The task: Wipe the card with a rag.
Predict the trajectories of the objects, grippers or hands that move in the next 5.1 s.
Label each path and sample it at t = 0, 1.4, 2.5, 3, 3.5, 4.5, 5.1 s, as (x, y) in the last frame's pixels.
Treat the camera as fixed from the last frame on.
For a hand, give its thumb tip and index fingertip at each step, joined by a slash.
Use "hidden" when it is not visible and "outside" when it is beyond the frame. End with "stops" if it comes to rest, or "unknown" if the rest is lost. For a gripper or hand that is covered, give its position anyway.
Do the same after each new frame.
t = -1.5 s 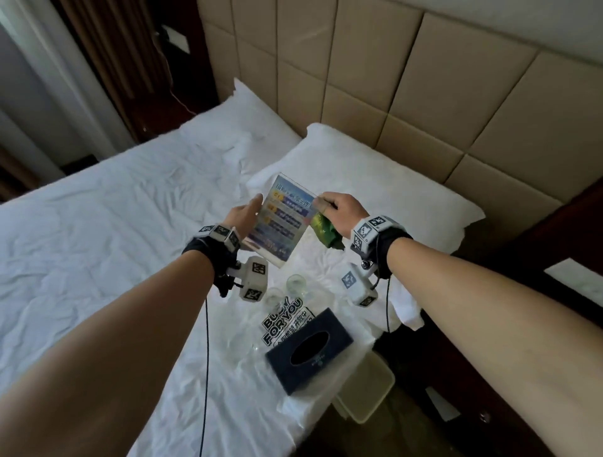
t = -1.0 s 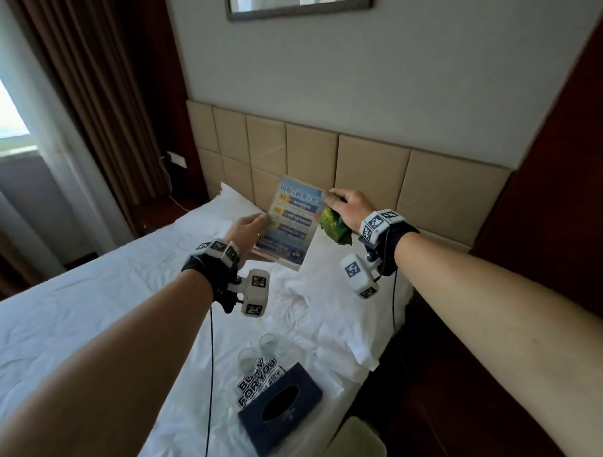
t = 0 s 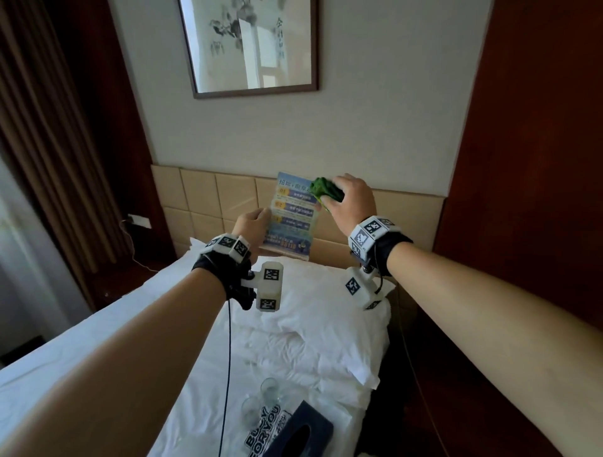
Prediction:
printed card in acrylic stand: (293, 217) (293, 204) (290, 218) (286, 207) (290, 205) (301, 207) (313, 209)
green rag: (325, 189) (300, 219) (315, 192) (280, 227) (279, 222) (282, 238) (298, 231)
left hand: (269, 209)/(279, 217) (264, 199)/(270, 215) (269, 206)/(273, 223) (260, 204)/(266, 219) (266, 203)/(271, 215) (275, 209)/(282, 220) (284, 210)/(295, 220)
right hand: (323, 198)/(327, 193) (295, 227)/(295, 216) (312, 196)/(316, 194) (277, 237)/(274, 226) (279, 231)/(274, 220) (277, 245)/(274, 236) (293, 243)/(291, 228)

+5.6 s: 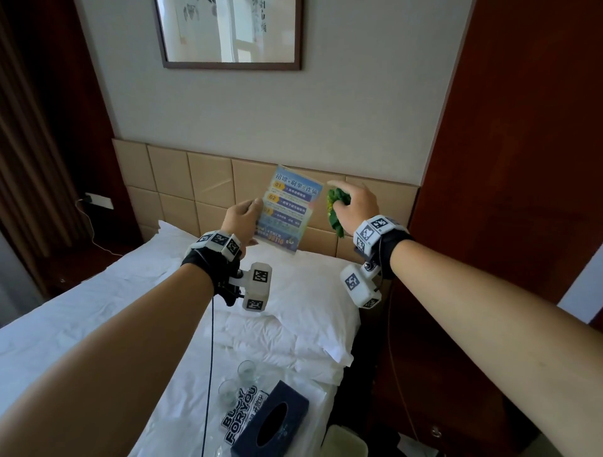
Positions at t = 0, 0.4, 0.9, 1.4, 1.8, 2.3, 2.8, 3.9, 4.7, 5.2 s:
printed card in acrylic stand: (286, 209) (291, 217) (286, 227) (274, 231) (273, 230) (273, 231) (276, 229) (273, 221) (277, 235) (273, 223)
green rag: (336, 208) (331, 221) (313, 225) (308, 214) (308, 225) (311, 212) (293, 220) (276, 245) (276, 212) (267, 240)
left hand: (260, 200)/(271, 212) (270, 204)/(275, 214) (308, 238)/(294, 207) (252, 195)/(287, 217) (253, 200)/(283, 215) (254, 209)/(274, 216) (256, 207)/(278, 215) (254, 203)/(277, 210) (258, 209)/(281, 219) (254, 209)/(279, 216)
right hand: (340, 201)/(328, 184) (325, 185)/(325, 200) (301, 193)/(310, 210) (300, 215)/(305, 197) (303, 219)/(297, 206) (309, 211)/(306, 198) (292, 226)/(283, 218) (273, 252)/(266, 245) (274, 215)/(272, 207) (270, 245)/(258, 234)

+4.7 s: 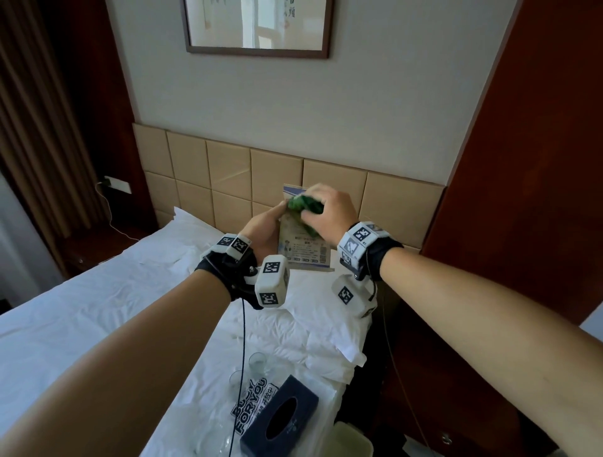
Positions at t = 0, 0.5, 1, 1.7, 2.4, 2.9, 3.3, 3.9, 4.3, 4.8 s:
printed card in acrylic stand: (303, 231) (299, 218) (289, 224) (314, 231) (315, 229) (327, 221) (352, 226) (331, 271) (296, 300) (251, 327)
green rag: (304, 207) (293, 235) (318, 249) (328, 207) (345, 207) (347, 252) (353, 262) (364, 276) (337, 302) (283, 322)
left hand: (285, 203)/(308, 214) (280, 202)/(307, 211) (268, 201)/(293, 209) (294, 207)/(317, 214) (300, 204)/(316, 211) (309, 201)/(325, 205) (338, 211)/(349, 213) (328, 245)/(325, 260) (288, 275)/(295, 280) (240, 308)/(247, 312)
right hand: (302, 210)/(300, 201) (296, 241)/(284, 229) (318, 259)/(306, 252) (329, 208)/(323, 199) (348, 209)/(339, 200) (341, 263)/(337, 253) (352, 269)/(347, 263) (362, 281)/(362, 281) (324, 292)/(326, 290) (269, 309)/(272, 315)

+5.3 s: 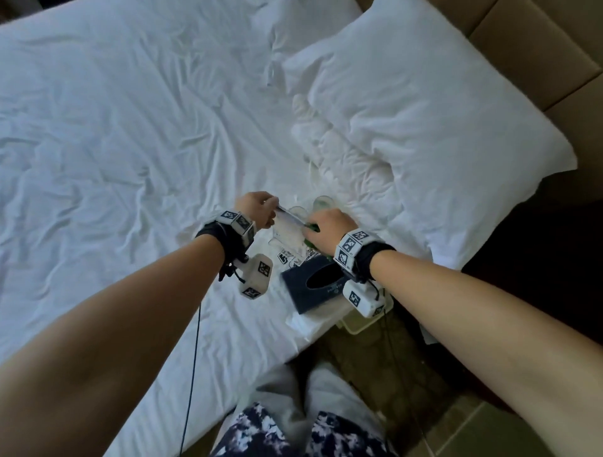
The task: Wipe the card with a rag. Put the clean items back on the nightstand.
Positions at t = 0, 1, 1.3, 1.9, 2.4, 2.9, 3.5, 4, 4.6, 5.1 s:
printed card in acrylic stand: (290, 226) (285, 247) (281, 245) stops
green rag: (310, 236) (321, 254) (322, 244) (310, 240) (325, 214) (367, 170) (514, 145) outside hidden hidden
clear drinking glass: (297, 214) (297, 214) (297, 214) (298, 218) (303, 195) (320, 153) (422, 104) outside hidden hidden
left hand: (275, 198)/(278, 208) (277, 220)/(276, 222) (277, 208)/(275, 208) (293, 214)/(291, 208) (304, 205)/(298, 188) (333, 133)/(331, 138) (459, 32)/(442, 108) outside unknown
right hand: (304, 230)/(318, 237) (303, 243)/(317, 246) (308, 226)/(321, 235) (307, 222)/(314, 229) (308, 195)/(321, 203) (341, 146)/(359, 155) (522, 47)/(512, 63) unknown

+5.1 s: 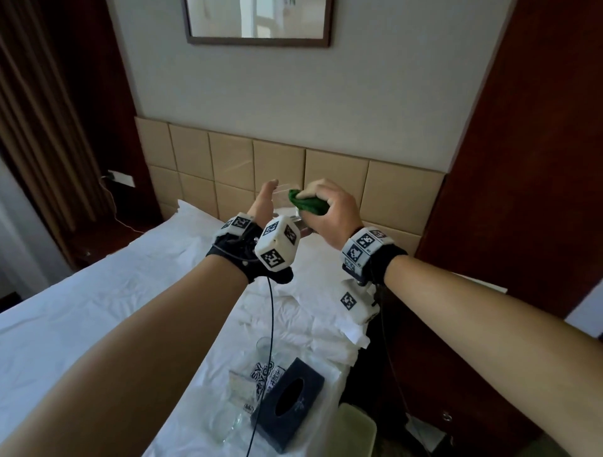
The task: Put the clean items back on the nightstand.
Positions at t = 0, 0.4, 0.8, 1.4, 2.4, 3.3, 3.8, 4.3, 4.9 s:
green rag: (309, 203) (310, 201) (309, 203) (308, 205) (344, 215) (362, 200) (364, 213) (352, 208) (354, 209)
clear drinking glass: (286, 204) (286, 208) (280, 208) (279, 202) (313, 206) (334, 200) (339, 207) (330, 195) (328, 204)
left hand: (285, 183)/(297, 209) (281, 188)/(299, 208) (282, 189)/(293, 206) (279, 173)/(299, 205) (318, 175)/(328, 212) (338, 184)/(349, 205) (343, 176)/(353, 211) (332, 180)/(342, 201) (327, 199)/(337, 205)
right hand: (301, 211)/(299, 197) (305, 201)/(301, 187) (302, 192)/(299, 182) (300, 195)/(299, 186) (327, 193)/(329, 199) (358, 194)/(349, 181) (349, 190)/(340, 201) (344, 187)/(343, 198) (345, 192)/(338, 192)

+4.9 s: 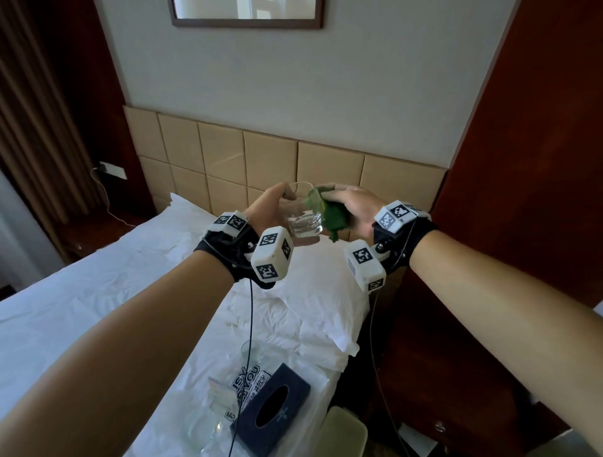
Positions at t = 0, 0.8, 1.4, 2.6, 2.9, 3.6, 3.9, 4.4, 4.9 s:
green rag: (332, 214) (339, 220) (367, 204) (314, 208) (302, 199) (296, 216) (285, 204) (289, 230) (292, 248)
clear drinking glass: (301, 209) (321, 204) (324, 209) (300, 192) (285, 191) (268, 206) (260, 205) (266, 215) (262, 243)
left hand: (298, 203)/(313, 210) (326, 187)/(331, 206) (321, 183)/(338, 209) (294, 172)/(313, 194) (281, 175)/(301, 195) (262, 179)/(277, 196) (254, 182)/(269, 199) (259, 200)/(272, 214) (264, 237)/(263, 239)
right hand: (321, 195)/(314, 194) (327, 186)/(319, 206) (343, 178)/(333, 180) (306, 215)/(301, 201) (292, 203)/(290, 189) (290, 198)/(283, 196) (276, 198)/(279, 191) (284, 236)/(278, 232) (276, 226)/(279, 243)

